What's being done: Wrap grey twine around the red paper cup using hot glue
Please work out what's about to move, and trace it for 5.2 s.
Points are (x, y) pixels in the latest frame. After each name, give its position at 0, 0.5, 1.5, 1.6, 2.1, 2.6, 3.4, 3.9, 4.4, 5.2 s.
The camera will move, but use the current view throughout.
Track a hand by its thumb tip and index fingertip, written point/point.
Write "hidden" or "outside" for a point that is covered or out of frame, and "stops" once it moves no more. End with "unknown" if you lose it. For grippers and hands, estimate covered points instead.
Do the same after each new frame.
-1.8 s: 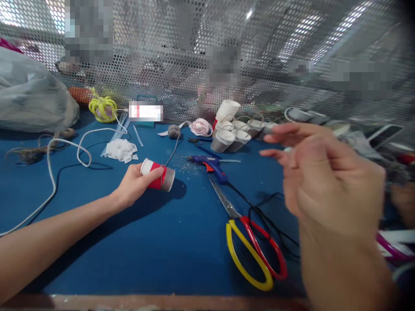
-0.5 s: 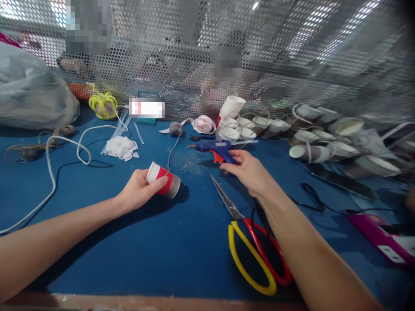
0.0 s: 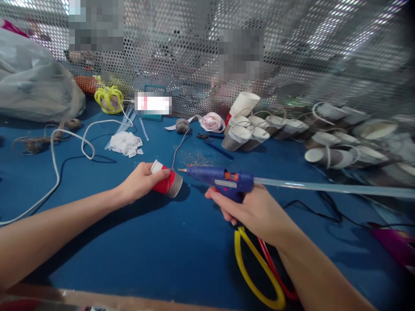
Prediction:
blue hot glue gun: (222, 181) (218, 191) (217, 195) (216, 196) (216, 197) (214, 199) (214, 196) (211, 201) (218, 192) (221, 189)
left hand: (172, 171)/(163, 182) (174, 170)/(172, 181) (174, 171)/(171, 180) (174, 171)/(172, 181) (173, 171)/(175, 181) (174, 170)/(179, 181) (174, 171)/(177, 181) (173, 172)/(178, 182) (175, 174)/(175, 183) (174, 176)/(174, 187)
right hand: (211, 193)/(210, 199) (208, 204)/(208, 206) (209, 206)/(206, 209) (208, 202)/(206, 209) (209, 201)/(206, 210) (209, 205)/(212, 217) (209, 202)/(210, 212) (207, 206)/(212, 216) (212, 199)/(210, 204) (219, 207)/(209, 208)

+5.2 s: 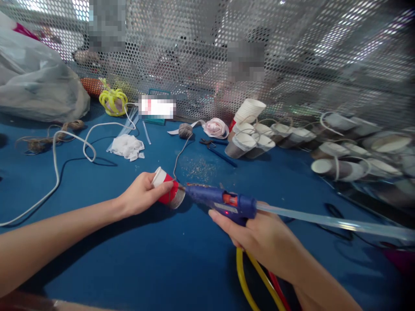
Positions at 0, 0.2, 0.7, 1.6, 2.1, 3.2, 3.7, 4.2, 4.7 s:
blue hot glue gun: (224, 202) (225, 202) (225, 205) (224, 200) (226, 201) (227, 202) (225, 205) (216, 219) (224, 205)
right hand: (221, 219)/(210, 218) (220, 218)/(207, 216) (223, 222)/(203, 216) (211, 211)/(227, 234) (209, 211)/(242, 239) (212, 216)/(236, 239) (214, 214)/(214, 215) (208, 223)/(212, 234) (212, 215)/(217, 225)

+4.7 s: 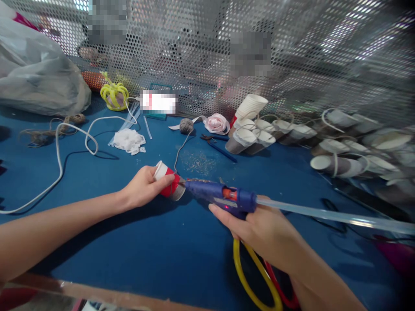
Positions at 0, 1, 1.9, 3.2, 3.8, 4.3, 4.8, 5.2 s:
red paper cup: (169, 181) (171, 180) (174, 186) (178, 197) stops
blue hot glue gun: (224, 196) (239, 159) (230, 167) stops
grey twine: (178, 153) (178, 153) (189, 154) (202, 171) (197, 170) (194, 170) (192, 167) (192, 167)
left hand: (176, 177)/(176, 185) (173, 176)/(170, 186) (176, 192)/(163, 200) (184, 193)/(179, 200) (178, 196)/(172, 209) (176, 197)/(166, 211) (179, 189)/(181, 198) (179, 189)/(177, 198)
right hand: (212, 205)/(216, 215) (228, 164)/(232, 166) (193, 159)/(185, 176) (201, 163)/(200, 173) (193, 169)/(194, 181) (189, 173)/(193, 185) (186, 173)/(191, 184) (185, 173)/(191, 185)

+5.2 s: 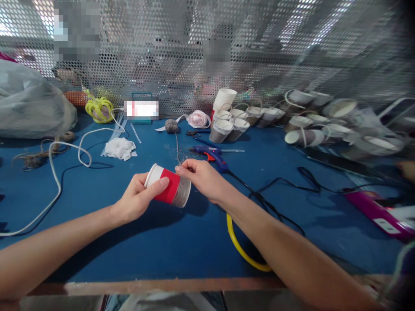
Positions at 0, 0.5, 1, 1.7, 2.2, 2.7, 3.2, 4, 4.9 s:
red paper cup: (169, 187) (161, 172) (161, 173) (162, 173) (163, 172) (162, 174) (164, 183) (159, 175) (164, 178)
grey twine: (178, 160) (175, 149) (175, 149) (175, 149) (176, 154) (174, 152) (163, 157) (170, 151) (170, 151)
left hand: (168, 178)/(170, 188) (165, 163)/(169, 167) (167, 166)/(169, 167) (167, 168)/(169, 169) (167, 171)/(171, 169) (168, 169)/(168, 168) (172, 175)/(170, 179) (164, 165)/(164, 170) (168, 173)/(166, 183)
right hand: (174, 166)/(181, 176) (169, 177)/(175, 174) (172, 177)/(178, 176) (173, 177)/(181, 178) (176, 168)/(180, 174) (181, 161)/(185, 171) (173, 171)/(160, 172) (189, 191)/(195, 195) (206, 166)/(208, 170)

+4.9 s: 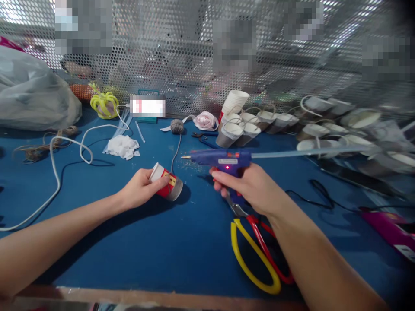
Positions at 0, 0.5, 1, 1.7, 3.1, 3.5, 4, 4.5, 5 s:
blue hot glue gun: (222, 162) (215, 186) (215, 191) (215, 193) (220, 190) (219, 192) (221, 187) (220, 187) (218, 192)
right hand: (213, 174)/(215, 178) (207, 197)/(227, 218) (215, 204)/(205, 205) (210, 206)/(204, 206) (223, 204)/(210, 202) (222, 204)/(206, 203) (225, 201)/(208, 201) (222, 200)/(210, 203) (220, 205)/(206, 205)

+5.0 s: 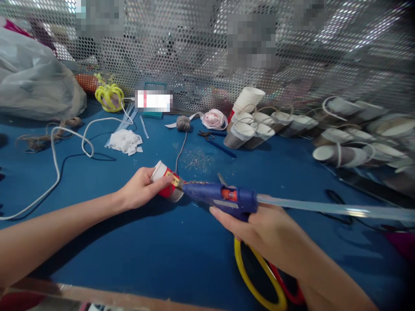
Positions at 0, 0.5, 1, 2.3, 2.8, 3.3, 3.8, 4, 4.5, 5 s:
red paper cup: (167, 182) (169, 182) (168, 183) (162, 161) (174, 185) (174, 191) (170, 186) (172, 188) (173, 192) (173, 194)
blue hot glue gun: (224, 198) (226, 192) (223, 185) (225, 161) (238, 169) stops
grey twine: (180, 155) (180, 155) (180, 155) (180, 155) (181, 154) (180, 163) (197, 170) (198, 169) (195, 166) (189, 165)
left hand: (173, 177)/(175, 186) (173, 178)/(171, 188) (171, 179)/(169, 189) (165, 157)/(163, 169) (176, 187)/(162, 199) (177, 193)/(165, 206) (177, 175)/(173, 186) (178, 180)/(173, 190) (174, 191)/(174, 200) (170, 196)/(159, 210)
right hand: (224, 211)/(209, 209) (222, 205)/(211, 204) (213, 194)/(226, 216) (225, 161)/(236, 171) (176, 157)/(172, 168) (186, 158)/(177, 177) (201, 153)/(201, 162) (200, 152)/(201, 160) (194, 156)/(196, 165) (185, 164)/(188, 173)

